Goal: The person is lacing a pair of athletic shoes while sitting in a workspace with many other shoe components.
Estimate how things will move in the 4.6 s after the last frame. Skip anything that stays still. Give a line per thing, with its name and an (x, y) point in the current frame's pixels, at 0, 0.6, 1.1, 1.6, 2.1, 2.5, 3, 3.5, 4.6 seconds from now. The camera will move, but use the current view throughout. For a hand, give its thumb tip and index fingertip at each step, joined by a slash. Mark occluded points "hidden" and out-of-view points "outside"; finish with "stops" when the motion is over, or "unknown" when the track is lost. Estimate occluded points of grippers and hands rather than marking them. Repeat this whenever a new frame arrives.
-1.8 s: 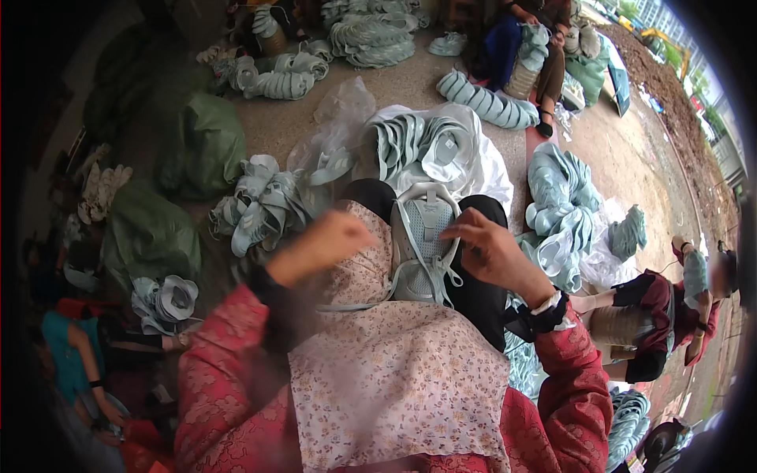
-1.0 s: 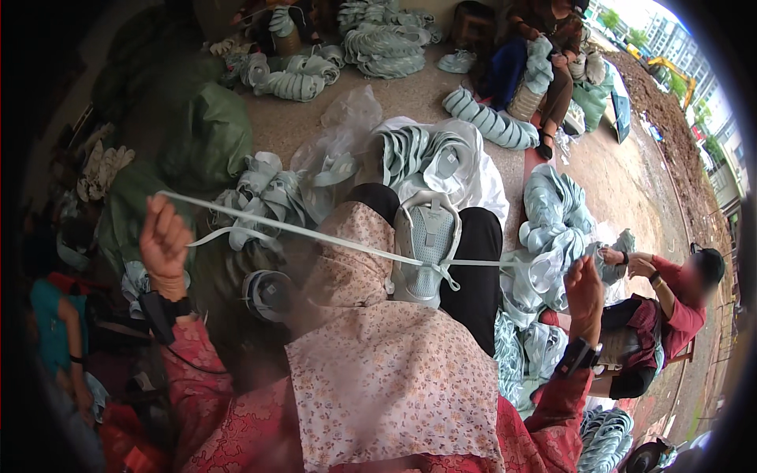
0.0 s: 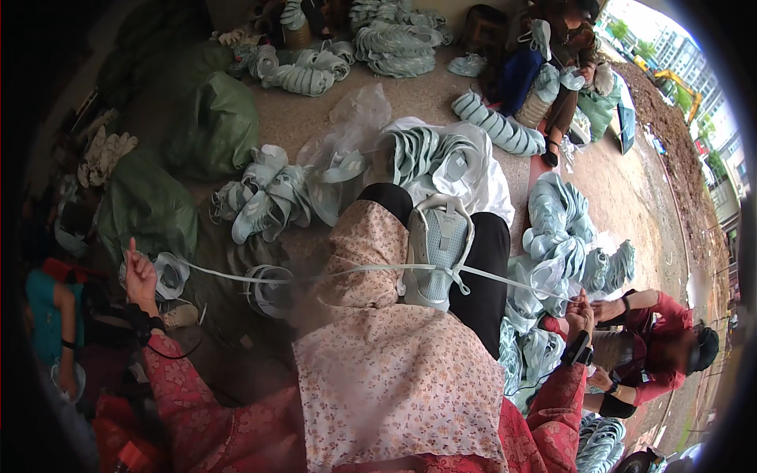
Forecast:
light blue shoelace: (433, 267) (440, 268) (425, 262) (415, 263) (436, 265) (439, 268) (430, 263) (442, 263) (433, 264)
left hand: (126, 251)/(131, 238) (341, 268)/(358, 283) (295, 207)/(305, 201) (166, 226)/(173, 217) (261, 183)/(270, 190) (415, 255)/(410, 259) (424, 253)/(429, 255) (414, 279)/(419, 277) (419, 261)/(414, 265)
right hand: (585, 295)/(583, 289) (630, 259)/(627, 248) (458, 270)/(454, 264) (455, 275)/(458, 268) (501, 317)/(500, 313) (495, 265)/(491, 257) (441, 264)/(437, 272) (475, 230)/(464, 235) (449, 260)/(448, 262)

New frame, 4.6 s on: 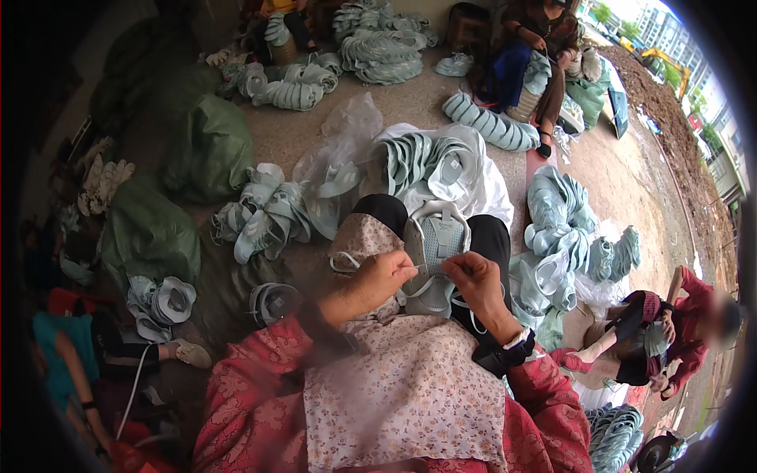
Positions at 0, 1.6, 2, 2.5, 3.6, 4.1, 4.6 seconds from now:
light blue mesh shoe upper: (434, 254) (433, 260) (431, 262) (434, 272) (436, 262) stops
light blue shoelace: (431, 272) (442, 277) (441, 277) (443, 283) (445, 277) (479, 232) (457, 244)
left hand: (416, 270)/(411, 274) (421, 278)/(433, 260) (417, 278)/(417, 265) (411, 277)/(410, 267) (414, 284)/(419, 257) (476, 191)/(476, 168) (444, 196)/(449, 200)
right hand: (446, 266)/(446, 268) (464, 250)/(452, 232) (439, 256)/(435, 249) (429, 268)/(422, 266) (462, 230)/(461, 225) (510, 179)/(501, 174) (471, 199)/(462, 192)

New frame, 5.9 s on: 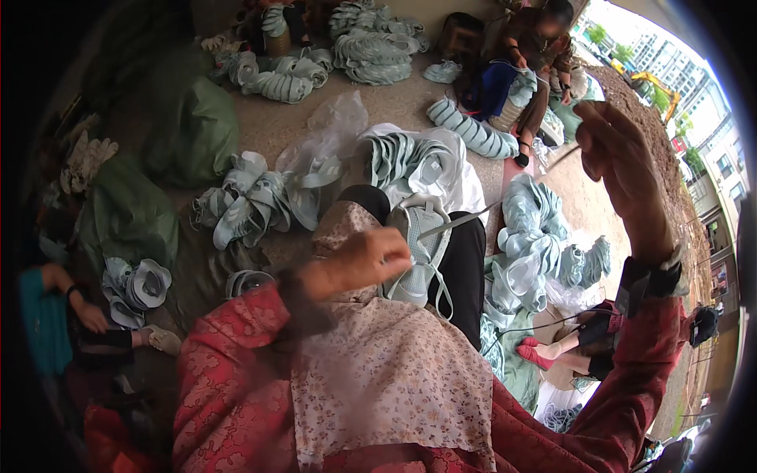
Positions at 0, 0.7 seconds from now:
light blue shoelace: (438, 236) (448, 262)
left hand: (413, 273)/(404, 268) (436, 219)/(437, 235)
right hand: (592, 112)/(576, 111) (553, 212)/(543, 203)

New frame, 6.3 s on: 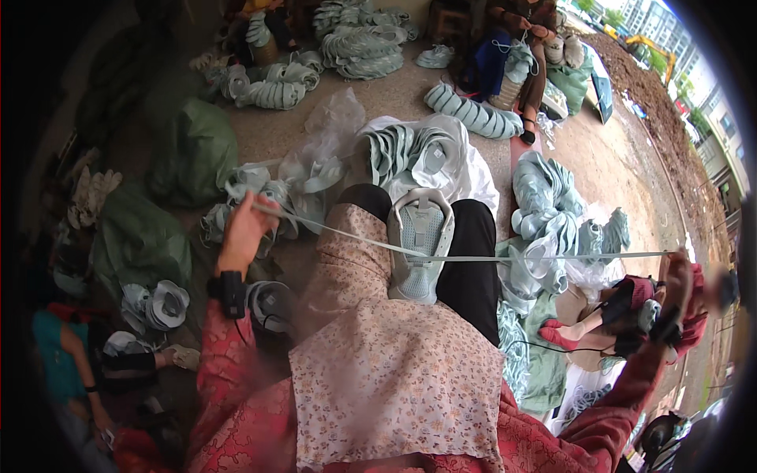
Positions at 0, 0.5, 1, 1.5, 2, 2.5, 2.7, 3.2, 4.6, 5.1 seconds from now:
light blue shoelace: (423, 258) (418, 258) (420, 256) (414, 258) (416, 257) (416, 263) (418, 260) (424, 253) (442, 268) (431, 274)
left hand: (250, 193)/(265, 204) (388, 257)/(389, 238) (335, 207)/(353, 219) (247, 236)/(259, 230) (355, 234)/(357, 223) (401, 261)/(396, 256) (399, 258)/(393, 254) (397, 262)/(387, 258) unknown
right hand: (673, 262)/(673, 251) (448, 267)/(451, 261) (460, 271)/(470, 279) (495, 250)/(504, 265) (477, 262)/(481, 248) (441, 262)/(438, 255) (453, 251)/(447, 237) (482, 215)/(465, 189) (579, 321)/(574, 324) (562, 306)/(559, 309)

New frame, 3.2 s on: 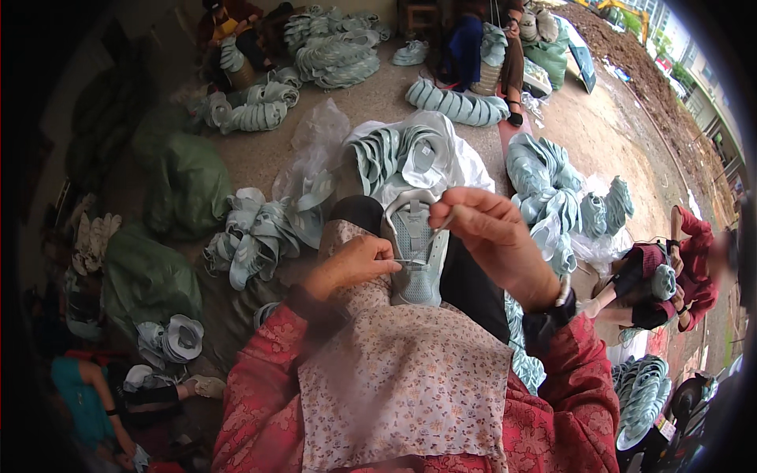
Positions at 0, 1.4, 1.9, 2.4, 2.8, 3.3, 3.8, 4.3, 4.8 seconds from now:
light blue shoelace: (421, 258) (446, 265) (436, 272) (434, 268) (442, 266) (438, 265) (433, 263) (428, 256) (414, 254)
right hand: (473, 213)/(452, 188) (591, 300)/(587, 304) (572, 288)/(569, 292) (576, 287)/(573, 287) (503, 233)/(499, 225) (459, 251)/(460, 245) (432, 219)/(446, 221) (449, 249)/(452, 259) (423, 264)/(424, 255)

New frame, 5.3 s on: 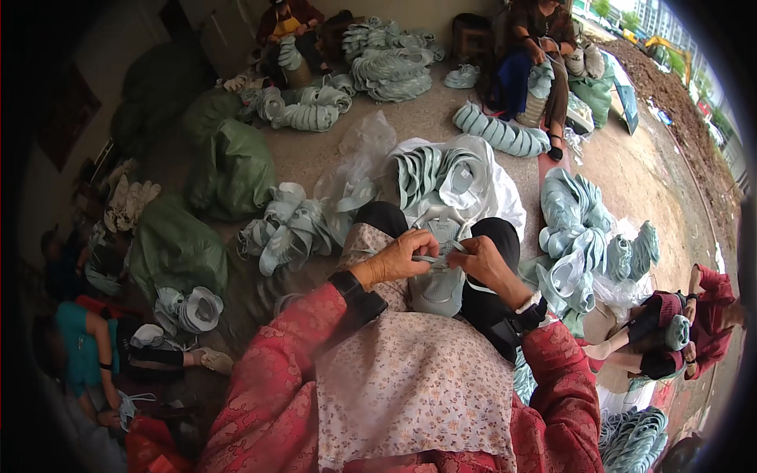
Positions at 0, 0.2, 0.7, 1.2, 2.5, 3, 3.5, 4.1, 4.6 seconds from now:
light blue shoelace: (441, 260) (448, 258) (452, 257) (454, 255) (460, 274) stops
left hand: (426, 265)/(433, 254) (424, 266)/(434, 254) (427, 262)/(431, 256) (427, 265)/(434, 258) (426, 247)/(430, 241) (452, 259)/(454, 256) stops
right hand: (451, 259)/(454, 261) (466, 252)/(469, 260) (506, 244)/(504, 256) (516, 224)/(513, 234) (538, 259)/(531, 257) (468, 273)/(465, 274) (471, 274)/(466, 279) (463, 270)/(463, 252) (466, 271)/(469, 258)

